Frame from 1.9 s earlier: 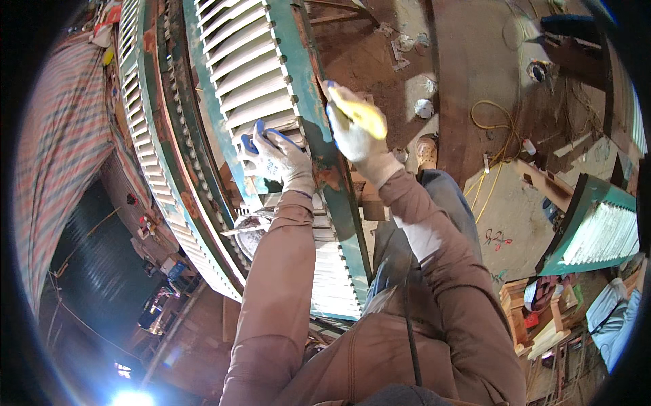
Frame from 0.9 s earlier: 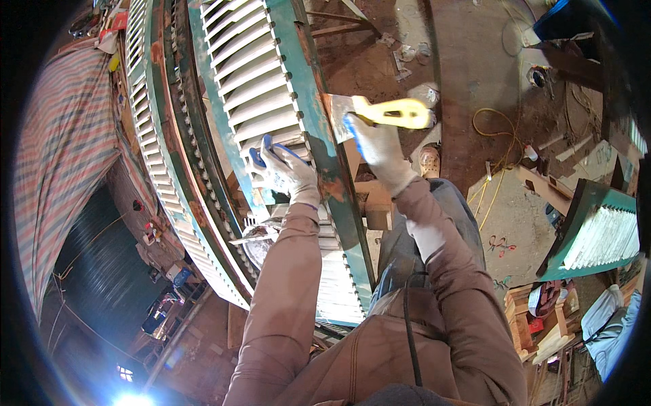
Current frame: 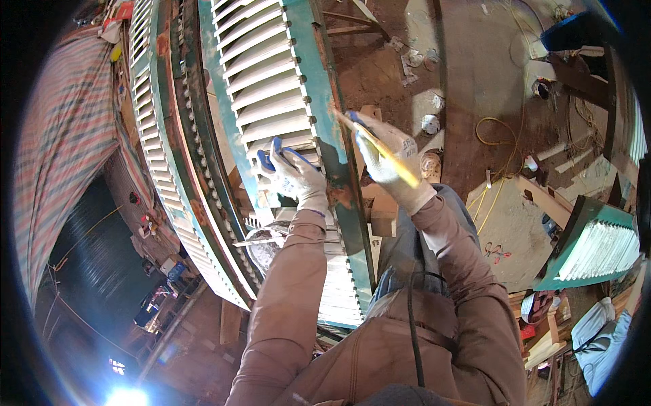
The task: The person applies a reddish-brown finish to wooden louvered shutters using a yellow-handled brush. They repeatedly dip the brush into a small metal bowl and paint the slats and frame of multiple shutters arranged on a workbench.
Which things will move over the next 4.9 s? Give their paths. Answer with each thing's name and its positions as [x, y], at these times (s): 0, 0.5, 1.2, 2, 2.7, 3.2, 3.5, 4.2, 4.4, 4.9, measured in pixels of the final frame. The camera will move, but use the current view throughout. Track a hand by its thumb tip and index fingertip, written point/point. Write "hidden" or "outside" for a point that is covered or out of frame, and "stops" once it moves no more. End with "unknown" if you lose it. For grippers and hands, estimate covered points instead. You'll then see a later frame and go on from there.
yellow-handled putty knife: [378, 148] [383, 147] [366, 212] [396, 185] [375, 166] [389, 160] [388, 168] [448, 191] [500, 188] [557, 73]
left hand: [284, 151]/[275, 141] [289, 149]/[279, 139] [284, 151]/[277, 141] [271, 155]/[262, 147] [272, 154]/[261, 149] [275, 151]/[265, 143] [279, 151]/[272, 142] [296, 142]/[282, 134] [299, 137]/[282, 129] [287, 149]/[268, 146]
right hand: [358, 135]/[352, 112] [369, 132]/[362, 107] [361, 191]/[353, 170] [378, 176]/[376, 155] [358, 163]/[362, 135] [370, 157]/[370, 132] [367, 159]/[362, 141] [427, 199]/[424, 177] [477, 192]/[476, 169] [537, 71]/[533, 45]

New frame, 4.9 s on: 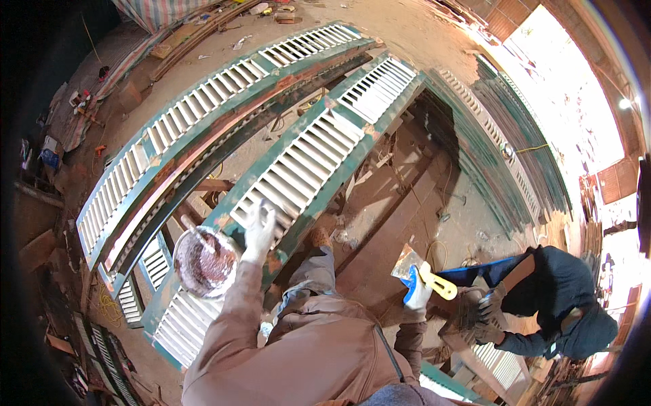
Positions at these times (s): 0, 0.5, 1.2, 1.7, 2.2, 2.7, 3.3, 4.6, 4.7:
yellow-handled putty knife: [424, 274] [437, 195] [395, 181] [392, 170] [411, 163] [378, 166] [380, 163] [373, 173] [372, 172]
metal bowl of reddish-brown filler: [206, 262] [194, 275] [341, 141] [377, 138] [333, 105] stops
left hand: [272, 215]/[264, 202] [169, 274]/[172, 275] [304, 137]/[297, 140] [350, 124]/[343, 126] [298, 115]/[294, 121] [299, 127]/[293, 132] [282, 160]/[276, 150] stops
right hand: [414, 269]/[420, 259] [428, 190]/[429, 185] [390, 172]/[383, 160] [392, 149]/[395, 150] [403, 158]/[402, 157] [373, 158]/[379, 154] [373, 152]/[376, 151] [361, 164]/[370, 160] [363, 162]/[368, 158]

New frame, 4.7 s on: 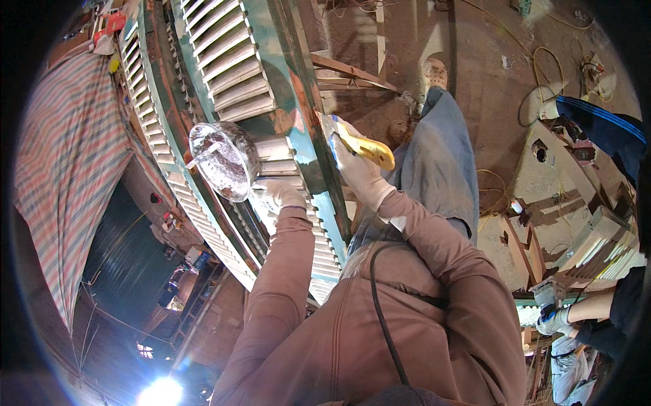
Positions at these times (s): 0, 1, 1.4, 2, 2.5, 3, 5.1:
yellow-handled putty knife: [354, 142] [335, 160] [349, 132] [340, 182] [340, 154] outside outside
left hand: [278, 188]/[274, 187] [288, 189]/[282, 189] [290, 186]/[278, 181] [296, 171]/[292, 170] [272, 175]/[261, 175] [235, 24]/[227, 25] outside
right hand: [329, 151]/[331, 127] [320, 155]/[321, 132] [331, 136]/[324, 120] [334, 165]/[329, 150] [329, 141]/[325, 124] outside outside

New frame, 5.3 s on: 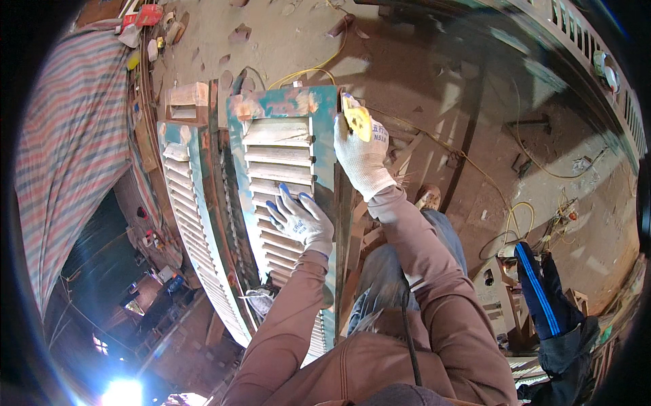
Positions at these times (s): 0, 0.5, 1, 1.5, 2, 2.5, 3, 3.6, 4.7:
yellow-handled putty knife: [354, 116] [389, 129] [380, 133] [370, 118] [439, 201] [333, 246] [253, 262] [265, 255] [207, 167]
metal bowl of reddish-brown filler: [260, 302] [260, 302] [260, 302] [260, 302] [260, 302] [260, 302] [275, 299] [282, 289] [197, 183]
left hand: [303, 196]/[280, 186] [298, 195]/[278, 186] [301, 195]/[278, 186] [305, 193]/[282, 184] [309, 190]/[284, 182] [339, 304]/[331, 296] [330, 337]/[341, 344] [338, 330]/[347, 322] [320, 342]/[324, 355]
right hand: [342, 117]/[347, 98] [367, 134]/[365, 117] [355, 137]/[352, 130] [359, 121]/[359, 107] [416, 206]/[413, 180] [323, 251]/[317, 236] [266, 273]/[264, 256] [278, 272]/[284, 253] [197, 178]/[212, 168]

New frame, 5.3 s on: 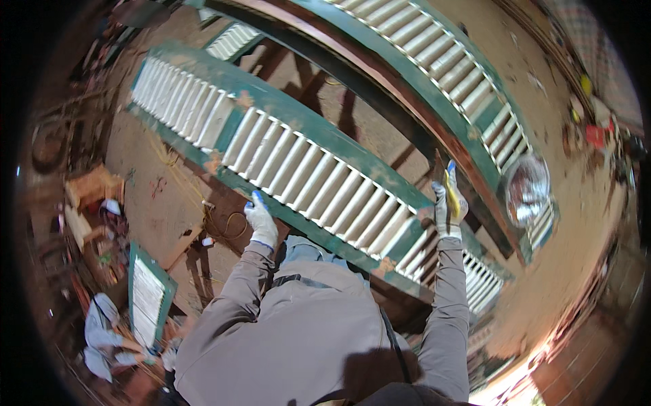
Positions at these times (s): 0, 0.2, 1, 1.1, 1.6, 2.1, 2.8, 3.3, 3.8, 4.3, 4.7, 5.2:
yellow-handled putty knife: [450, 188] [428, 179] [423, 176] [420, 171] [434, 177] [447, 179] [445, 212] [408, 272] [375, 295] [383, 306] [409, 290] [455, 316]
long green shutter with white slats: [310, 184] [309, 180] [306, 183] [307, 180] [305, 178] [306, 169] [299, 184] [294, 227] [280, 276] [385, 332] [385, 313] [307, 251]
left hand: [255, 190]/[258, 196] [256, 183]/[257, 191] [247, 196]/[260, 187] [248, 196]/[260, 187] [244, 190]/[258, 185] [253, 180]/[268, 176] [280, 184]/[272, 168] [250, 186]/[264, 180] [232, 199]/[233, 175] [196, 184]/[202, 167] [207, 162]/[214, 155] [244, 184]/[247, 177]
right hand: [440, 186]/[454, 167] [433, 177]/[435, 163] [419, 174]/[418, 160] [422, 170]/[417, 159] [429, 174]/[425, 159] [438, 173]/[439, 159] [441, 200]/[447, 183] [404, 262]/[421, 252] [370, 282]/[390, 281] [387, 299]/[408, 292] [408, 281]/[435, 273] [454, 307]/[460, 292]

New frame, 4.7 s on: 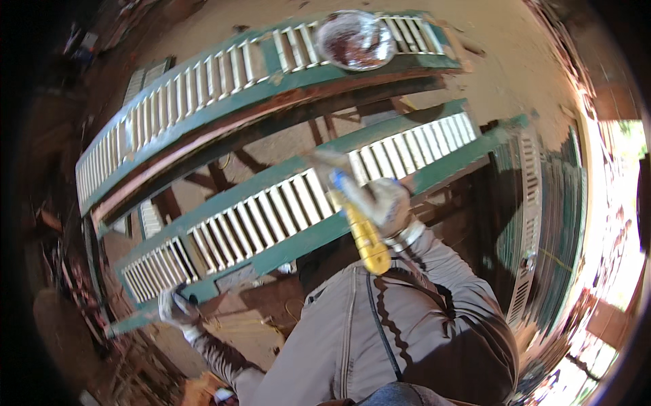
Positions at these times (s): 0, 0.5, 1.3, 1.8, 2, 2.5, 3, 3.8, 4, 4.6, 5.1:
yellow-handled putty knife: [351, 211] [428, 174] [433, 195] [408, 199] [423, 201] [431, 149] [418, 165] [414, 147] [416, 173] [382, 203] [409, 64]
long green shutter with white slats: [280, 256] [261, 273] [283, 264] [259, 272] [263, 270] [284, 251] [259, 264] [217, 255] [225, 231] [283, 222] [287, 222]
left hand: [174, 292]/[178, 286] [192, 281]/[193, 276] [223, 286]/[223, 272] [215, 305]/[210, 304] [213, 302]/[206, 303] [198, 300]/[194, 298] [184, 311]/[181, 297] [147, 283]/[154, 269] [141, 260]/[149, 251] [343, 263]/[312, 214] [337, 203]/[321, 180]
right hand: [347, 207]/[341, 177] [413, 170]/[406, 155] [422, 187]/[416, 158] [400, 195]/[396, 166] [409, 193]/[405, 166] [434, 158]/[427, 154] [387, 151]/[388, 135] [357, 139]/[359, 125] [385, 147]/[388, 133] [377, 199]/[380, 170] [402, 72]/[402, 55]

